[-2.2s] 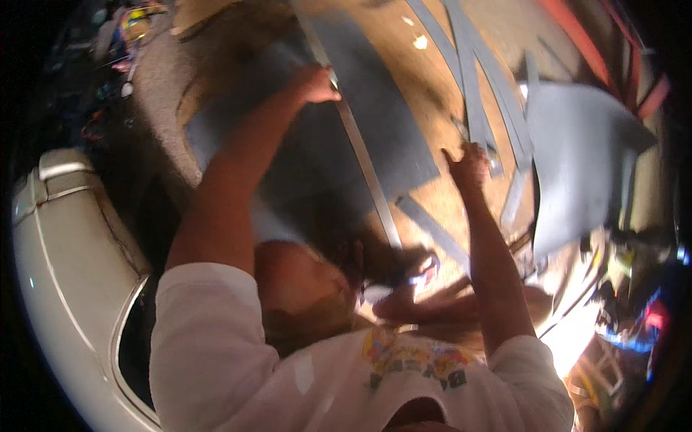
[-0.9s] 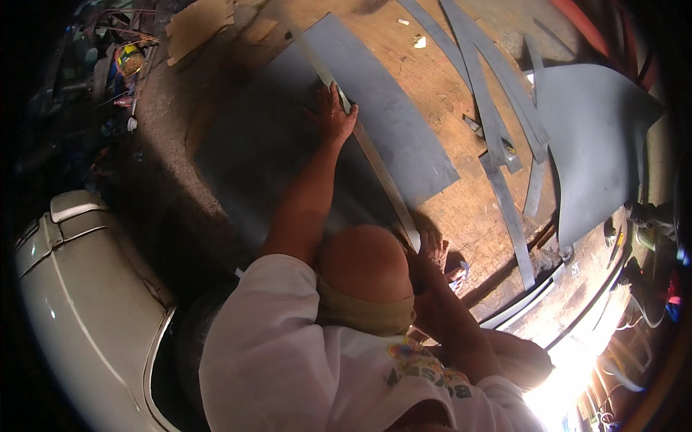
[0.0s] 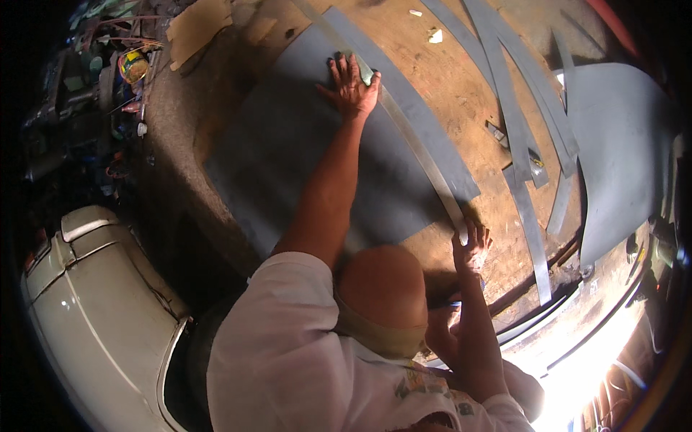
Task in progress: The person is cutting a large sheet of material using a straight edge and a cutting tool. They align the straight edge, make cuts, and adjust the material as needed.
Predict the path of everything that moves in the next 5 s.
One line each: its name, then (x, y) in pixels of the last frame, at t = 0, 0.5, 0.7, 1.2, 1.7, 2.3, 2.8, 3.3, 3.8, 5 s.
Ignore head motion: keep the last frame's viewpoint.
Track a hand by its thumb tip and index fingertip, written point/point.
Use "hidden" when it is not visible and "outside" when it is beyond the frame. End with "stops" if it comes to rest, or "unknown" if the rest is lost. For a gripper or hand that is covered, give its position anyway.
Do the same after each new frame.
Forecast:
long steel ruler: (384, 97) (411, 115) (402, 112) (379, 95) (379, 94) (404, 112) (407, 115) (412, 115) (381, 90) (392, 106)
right hand: (456, 230)/(467, 215) (457, 222)/(468, 205) (454, 219)/(465, 202) (457, 218)/(466, 203) (458, 216)/(466, 202) (452, 216)/(464, 202) (452, 215)/(463, 202) (453, 214)/(464, 202) (457, 216)/(466, 203) (451, 215)/(463, 202)

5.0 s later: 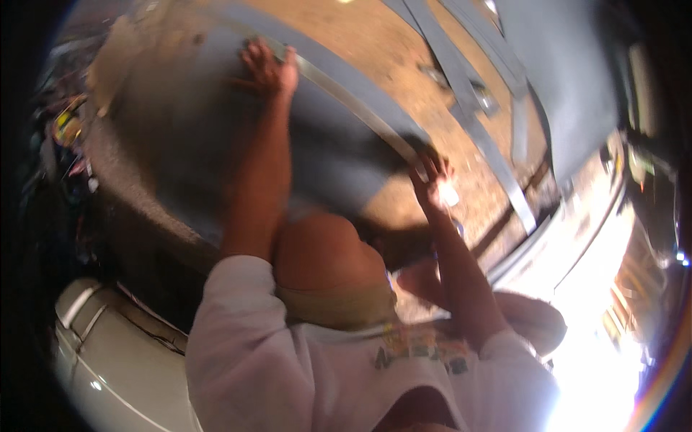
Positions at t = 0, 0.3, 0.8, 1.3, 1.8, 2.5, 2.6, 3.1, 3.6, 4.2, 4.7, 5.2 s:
utility knife: (452, 86) (452, 86) (452, 86) (452, 86) (458, 81) (457, 73) (457, 74) (484, 67) (426, 57) (289, 25) (248, 11) (246, 6)
left hand: (294, 48)/(260, 37) (298, 44)/(262, 33) (294, 41)/(262, 31) (294, 42)/(262, 31) (283, 42)/(245, 36) (277, 105)/(255, 77) (282, 104)/(257, 75) (343, 98)/(293, 56) (342, 90)/(290, 49) (342, 93)/(293, 54) (338, 94)/(291, 53) (343, 92)/(294, 52)
right hand: (411, 168)/(420, 152) (414, 167)/(422, 151) (414, 166)/(422, 152) (414, 166)/(421, 151) (458, 99)/(459, 85) (457, 83)/(463, 65) (456, 80)/(462, 65) (484, 50)/(480, 53) (429, 59)/(423, 55) (281, 29)/(278, 20) (261, 25)/(258, 10) (260, 24)/(258, 18)

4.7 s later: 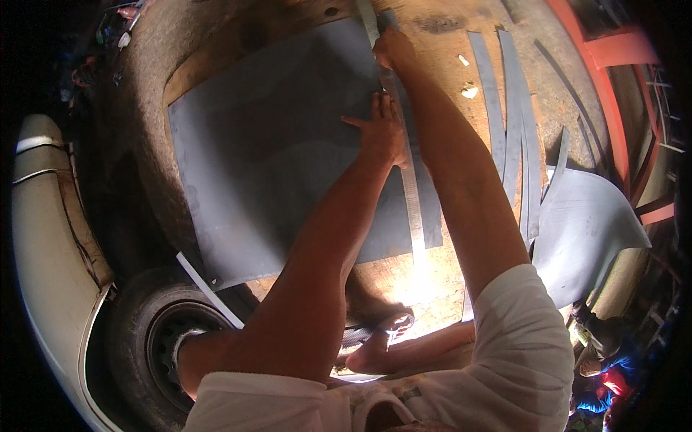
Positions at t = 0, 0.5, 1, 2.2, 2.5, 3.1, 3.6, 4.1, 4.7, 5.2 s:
utility knife: (386, 32) (389, 28) (389, 35) (414, 115) (418, 135) (425, 190) (426, 187) (425, 204) (429, 227) (430, 240)
left hand: (399, 162)/(391, 99) (403, 163)/(393, 100) (402, 163)/(392, 101) (403, 158)/(397, 102) (403, 152)/(393, 97) (408, 160)/(393, 101) (406, 168)/(402, 120) (417, 187)/(407, 129) (414, 200)/(410, 146) (422, 199)/(411, 145)
right hand: (383, 51)/(390, 37) (383, 50)/(385, 43) (386, 57)/(393, 41) (398, 118)/(414, 111) (408, 144)/(418, 134) (424, 204)/(429, 187) (424, 200)/(427, 186) (424, 218)/(429, 200) (427, 242)/(431, 229) (426, 255)/(433, 239)

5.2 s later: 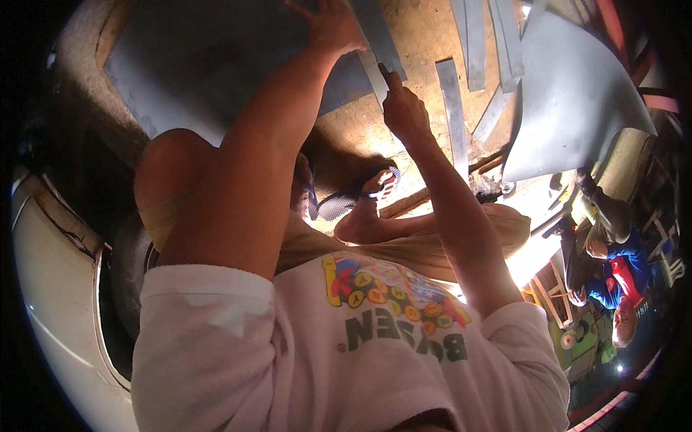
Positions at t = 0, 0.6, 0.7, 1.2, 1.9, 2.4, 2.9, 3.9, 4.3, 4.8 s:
long steel ruler: (355, 22) (355, 22) (355, 22) outside outside outside outside outside outside outside
utility knife: (387, 76) (402, 124) (407, 126) (468, 32) hidden hidden hidden (469, 26) stops
long dark gray strip: hidden outside outside outside outside outside outside (451, 178) (465, 217) outside
left hand: (370, 38)/outside (362, 46)/outside (367, 48)/(345, 0) outside outside outside outside outside outside outside
right hand: (390, 95)/(394, 78) (405, 134)/(409, 120) (411, 138)/(413, 123) (464, 40)/(479, 23) outside outside outside (483, 258)/(478, 240) (575, 233)/(576, 210) unknown

